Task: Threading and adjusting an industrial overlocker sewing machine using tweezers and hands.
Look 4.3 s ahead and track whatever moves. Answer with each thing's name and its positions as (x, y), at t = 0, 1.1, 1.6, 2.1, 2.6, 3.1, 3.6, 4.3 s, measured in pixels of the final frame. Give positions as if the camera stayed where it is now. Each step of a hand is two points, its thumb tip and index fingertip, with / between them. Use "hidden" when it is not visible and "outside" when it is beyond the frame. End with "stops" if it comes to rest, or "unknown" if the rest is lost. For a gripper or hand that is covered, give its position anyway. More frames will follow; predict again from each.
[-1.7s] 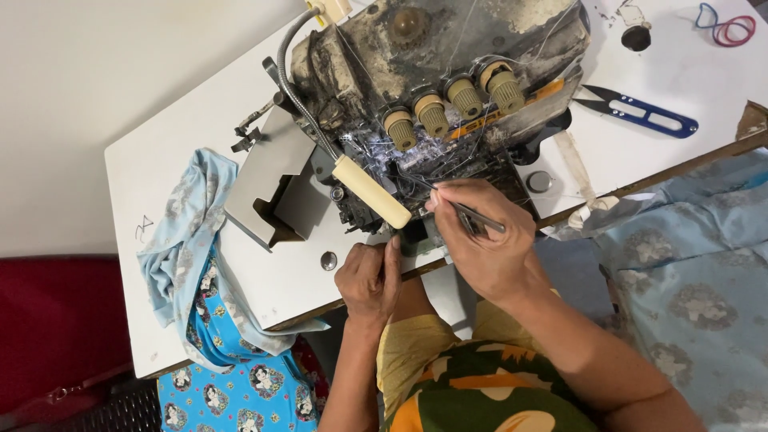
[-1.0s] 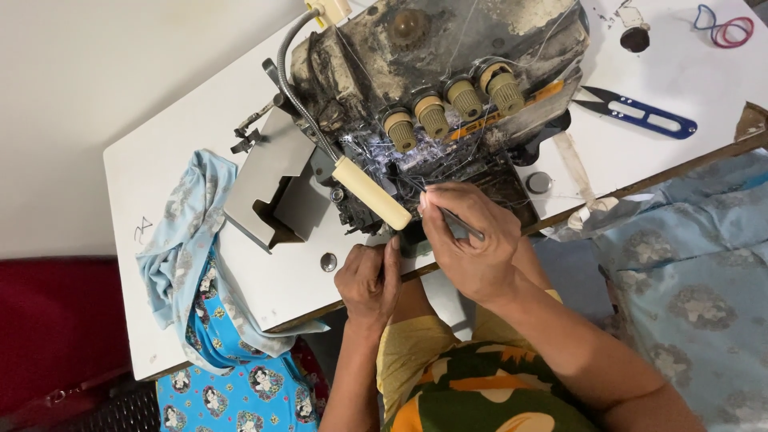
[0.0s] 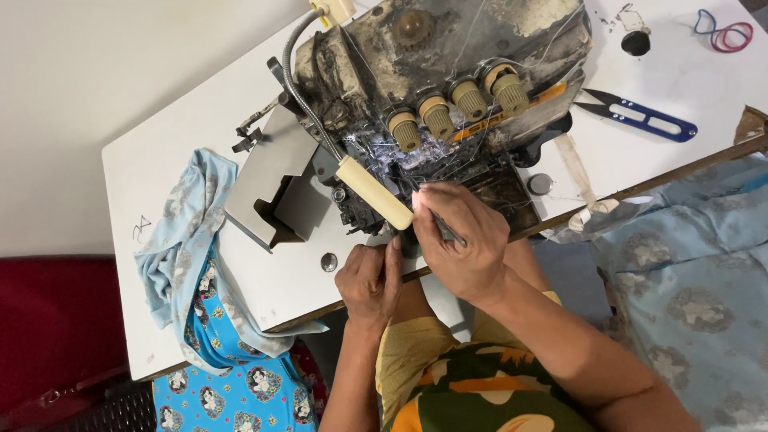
metal tweezers: (437, 220) (423, 220) (418, 225) (401, 217) (405, 214) (398, 209) (394, 207) (451, 219)
right hand: (415, 202)/(415, 197) (412, 197)/(407, 195) (408, 198)/(400, 196) (397, 199)/(386, 196) (399, 194)/(391, 193) (392, 190)/(384, 192) (387, 192)/(383, 189) (430, 214)/(436, 209)

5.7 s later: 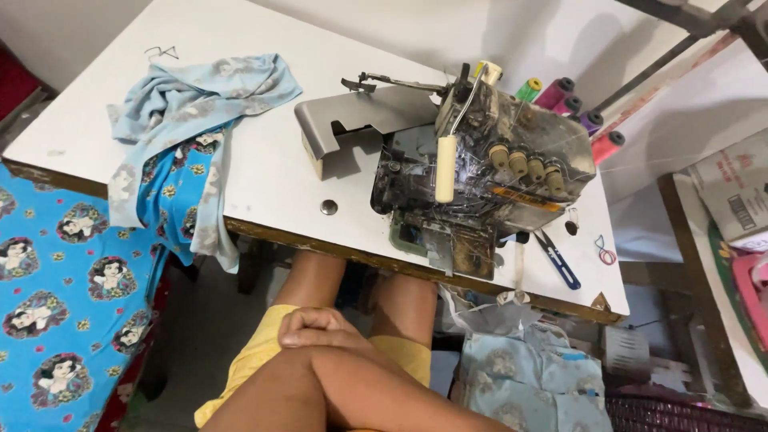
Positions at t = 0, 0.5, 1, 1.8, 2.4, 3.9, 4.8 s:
metal tweezers: hidden hidden hidden (525, 277) (522, 217) (502, 208) (500, 203)
right hand: (285, 342)/(296, 349) (273, 347)/(280, 358) (281, 340)/(275, 348) (492, 261)/(481, 255) (504, 202)/(511, 196) (490, 186)/(496, 186) (488, 181)/(497, 182)

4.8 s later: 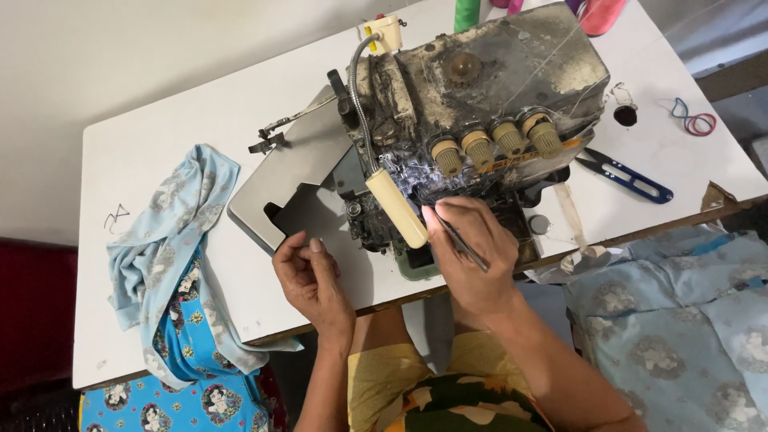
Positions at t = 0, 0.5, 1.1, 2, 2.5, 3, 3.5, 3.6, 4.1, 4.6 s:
metal tweezers: (452, 234) (446, 235) (465, 236) (437, 238) (442, 228) (451, 230) (449, 228) (454, 233) (442, 227) (446, 229)

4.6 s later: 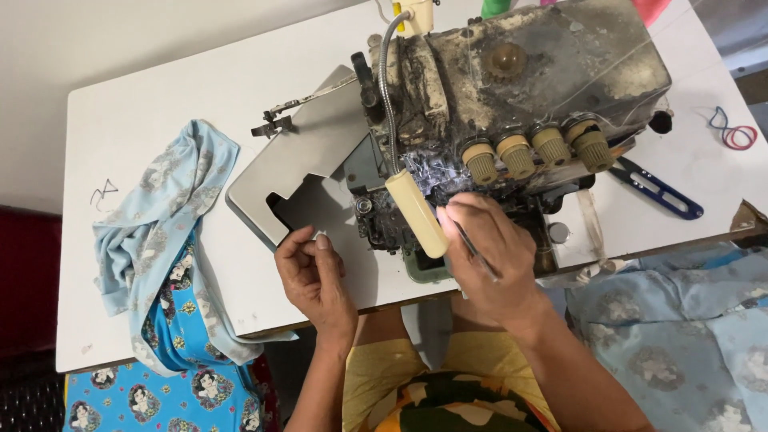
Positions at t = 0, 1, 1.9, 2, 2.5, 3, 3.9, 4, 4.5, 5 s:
metal tweezers: (469, 245) (475, 256) (473, 257) (471, 256) (474, 261) (468, 254) (470, 269) stops
right hand: (444, 214)/(446, 220) (445, 224)/(454, 227) (445, 220)/(449, 224) (445, 221)/(446, 225) (448, 225)/(447, 226) (445, 222)/(445, 226) (444, 231)/(445, 235) stops

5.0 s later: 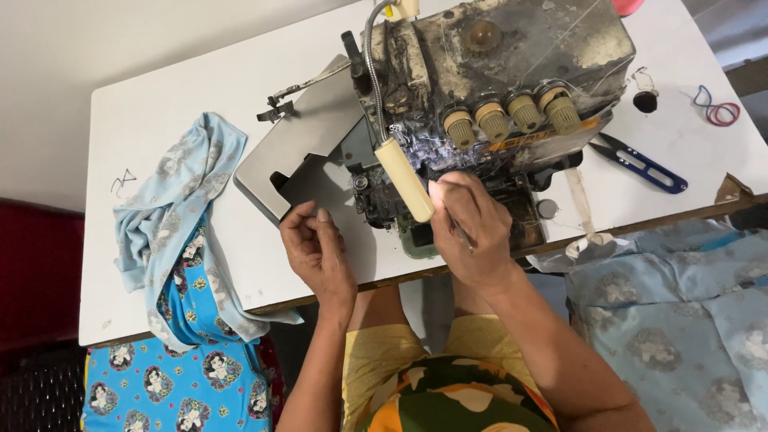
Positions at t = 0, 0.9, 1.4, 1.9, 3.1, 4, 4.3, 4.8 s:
metal tweezers: (454, 221) (463, 219) (493, 193) (503, 213) (467, 209) (476, 222) (464, 223) (463, 218)
right hand: (438, 189)/(435, 197) (435, 186)/(440, 193) (459, 174)/(463, 178) (468, 195)/(476, 201) (443, 185)/(446, 190) (446, 198)/(453, 200) (440, 197)/(443, 196) (434, 191)/(442, 192)

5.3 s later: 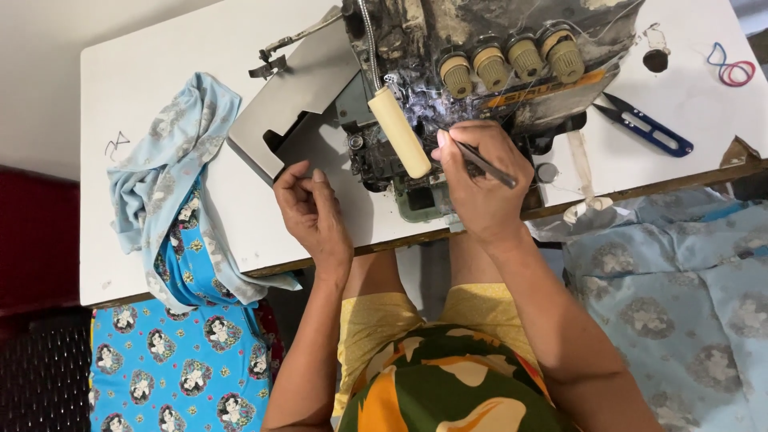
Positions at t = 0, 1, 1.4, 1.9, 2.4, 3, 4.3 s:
metal tweezers: (474, 157) (461, 138) (482, 151) (453, 169) (453, 171) (462, 176) (486, 154)
right hand: (443, 139)/(450, 141) (436, 127)/(443, 130) (446, 129)/(453, 135) (425, 137)/(434, 145) (423, 141)/(430, 148) (433, 142)/(437, 148) (451, 139)/(456, 145)

